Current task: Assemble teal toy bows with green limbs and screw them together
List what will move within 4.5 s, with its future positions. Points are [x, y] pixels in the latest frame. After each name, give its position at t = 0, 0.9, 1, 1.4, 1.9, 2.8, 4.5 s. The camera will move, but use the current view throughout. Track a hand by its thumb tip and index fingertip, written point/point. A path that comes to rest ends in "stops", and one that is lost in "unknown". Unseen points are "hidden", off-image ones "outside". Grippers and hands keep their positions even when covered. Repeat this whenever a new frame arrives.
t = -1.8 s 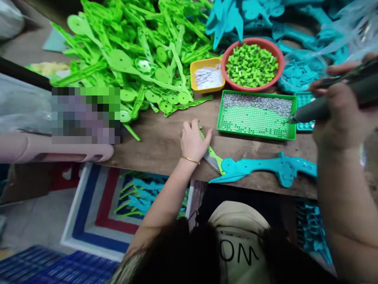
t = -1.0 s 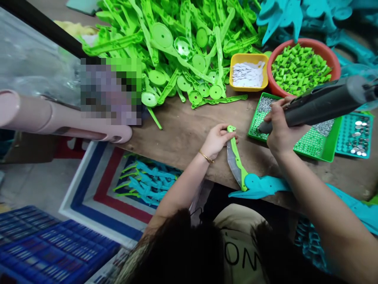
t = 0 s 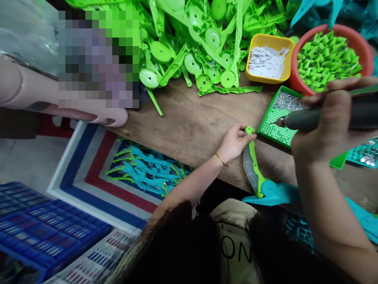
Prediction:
dark grey electric screwdriver: [354, 113] [365, 110] [368, 109] [368, 105] [373, 106] hidden [357, 141]
teal toy bow with green limbs: [316, 201] [319, 202] [320, 203] [321, 204] [321, 203] [314, 197] [323, 190]
left hand: [258, 136]/[250, 130] [259, 136]/[249, 129] [259, 136]/[249, 129] [260, 135]/[249, 130] [259, 135]/[249, 130] [258, 131]/[248, 126] [262, 152]/[245, 133]
right hand: [332, 94]/[353, 83] [317, 98]/[326, 96] [320, 95]/[328, 94] [314, 98]/[320, 91] [316, 94]/[324, 92] unknown

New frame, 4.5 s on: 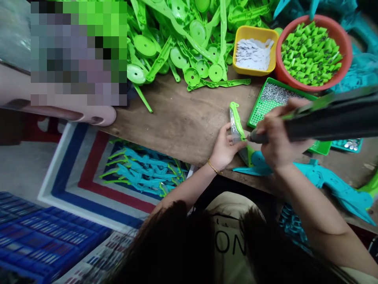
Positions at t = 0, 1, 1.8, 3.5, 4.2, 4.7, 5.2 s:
dark grey electric screwdriver: [331, 120] outside [364, 136] [372, 136] [362, 104] hidden hidden
left hand: [252, 142]/[235, 126] [257, 153]/[239, 134] [257, 154]/[238, 134] [251, 147]/[239, 141] [242, 161]/[237, 159] [242, 159]/[232, 154] [241, 161]/[232, 153]
right hand: [292, 106]/[311, 92] [346, 109]/outside [326, 118]/[332, 113] [335, 116]/[336, 110] [327, 92]/[347, 83] unknown

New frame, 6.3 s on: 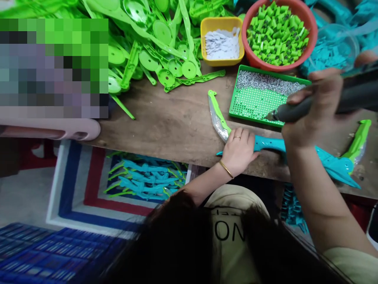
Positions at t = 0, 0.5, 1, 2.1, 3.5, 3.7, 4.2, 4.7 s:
dark grey electric screwdriver: [351, 93] [331, 136] [341, 85] [334, 132] [348, 124] [365, 107] [351, 88] [376, 89]
teal toy bow with green limbs: [297, 153] [288, 154] [278, 149] [275, 148] [270, 146] stops
left hand: [259, 152]/[253, 135] [259, 151]/[252, 137] [254, 150]/[248, 134] [254, 147]/[250, 139] [273, 163]/[263, 134] [274, 165]/[263, 135] stops
right hand: [319, 83]/[343, 64] [276, 135]/[303, 118] [298, 81]/[314, 70] [279, 130]/[299, 113] [290, 124]/[314, 109] [318, 101]/[350, 81] [301, 87]/[317, 69] [320, 86]/[333, 77]

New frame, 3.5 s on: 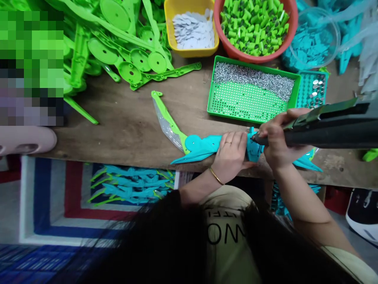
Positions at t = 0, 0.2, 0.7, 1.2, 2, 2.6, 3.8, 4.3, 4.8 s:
dark grey electric screwdriver: [328, 128] [346, 108] [333, 83] [358, 84] [354, 171] [358, 78] [339, 85] outside hidden
teal toy bow with green limbs: [255, 146] [255, 146] [255, 146] [253, 146] [255, 144] [240, 145] [238, 146] stops
left hand: [258, 163]/[247, 133] [259, 165]/[247, 134] [259, 166]/[245, 134] [258, 167]/[247, 135] [254, 163]/[246, 133] [256, 149]/[245, 137] stops
right hand: [268, 126]/[293, 109] [296, 100]/[330, 76] [281, 82]/[299, 60] [299, 81]/[313, 70] [279, 160]/[290, 146] [295, 82]/[308, 66] [289, 84]/[288, 85] [325, 121]/[359, 104] unknown

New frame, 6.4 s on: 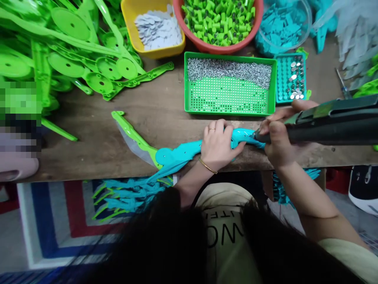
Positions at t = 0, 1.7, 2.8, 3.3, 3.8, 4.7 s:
dark grey electric screwdriver: [334, 125] outside outside [369, 130] [363, 58] outside
teal toy bow with green limbs: [221, 142] [220, 145] [209, 143] stops
left hand: [243, 142]/[233, 130] [265, 152]/[256, 133] [264, 156]/[261, 132] stops
right hand: [272, 122]/[296, 98] [311, 102]/[347, 76] [344, 114]/outside [295, 131]/[306, 114] [299, 63]/[319, 47] [321, 145]/[363, 128]

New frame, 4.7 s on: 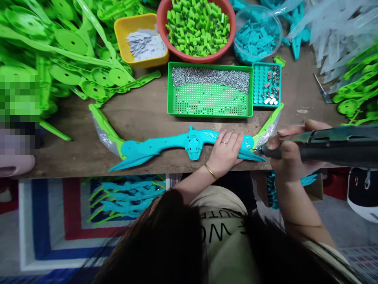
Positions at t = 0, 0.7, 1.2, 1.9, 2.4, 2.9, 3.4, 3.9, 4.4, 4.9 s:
dark grey electric screwdriver: [337, 147] [308, 74] [300, 70] [337, 180] [339, 164] [308, 60] [285, 65] [324, 121] [318, 95] [301, 68]
teal toy bow with green limbs: [193, 144] [193, 145] [193, 145] [194, 144] [194, 143] [183, 137] stops
left hand: [245, 157]/[242, 135] [251, 171]/[248, 160] [250, 158]/[249, 168] [246, 152]/[249, 162] [247, 150]/[251, 162] [232, 151]/[230, 161] [261, 160]/[258, 173] [259, 158]/[258, 173] [259, 159]/[257, 171] [261, 166]/[258, 178]
right hand: [279, 145]/[307, 128] [279, 69]/[294, 50] [260, 74]/[277, 57] [292, 164]/[313, 143] [270, 157]/[297, 140] [265, 67]/[277, 46] [248, 70]/[256, 59] [303, 117]/[324, 99] [270, 104]/[285, 90] [255, 78]/[259, 60]

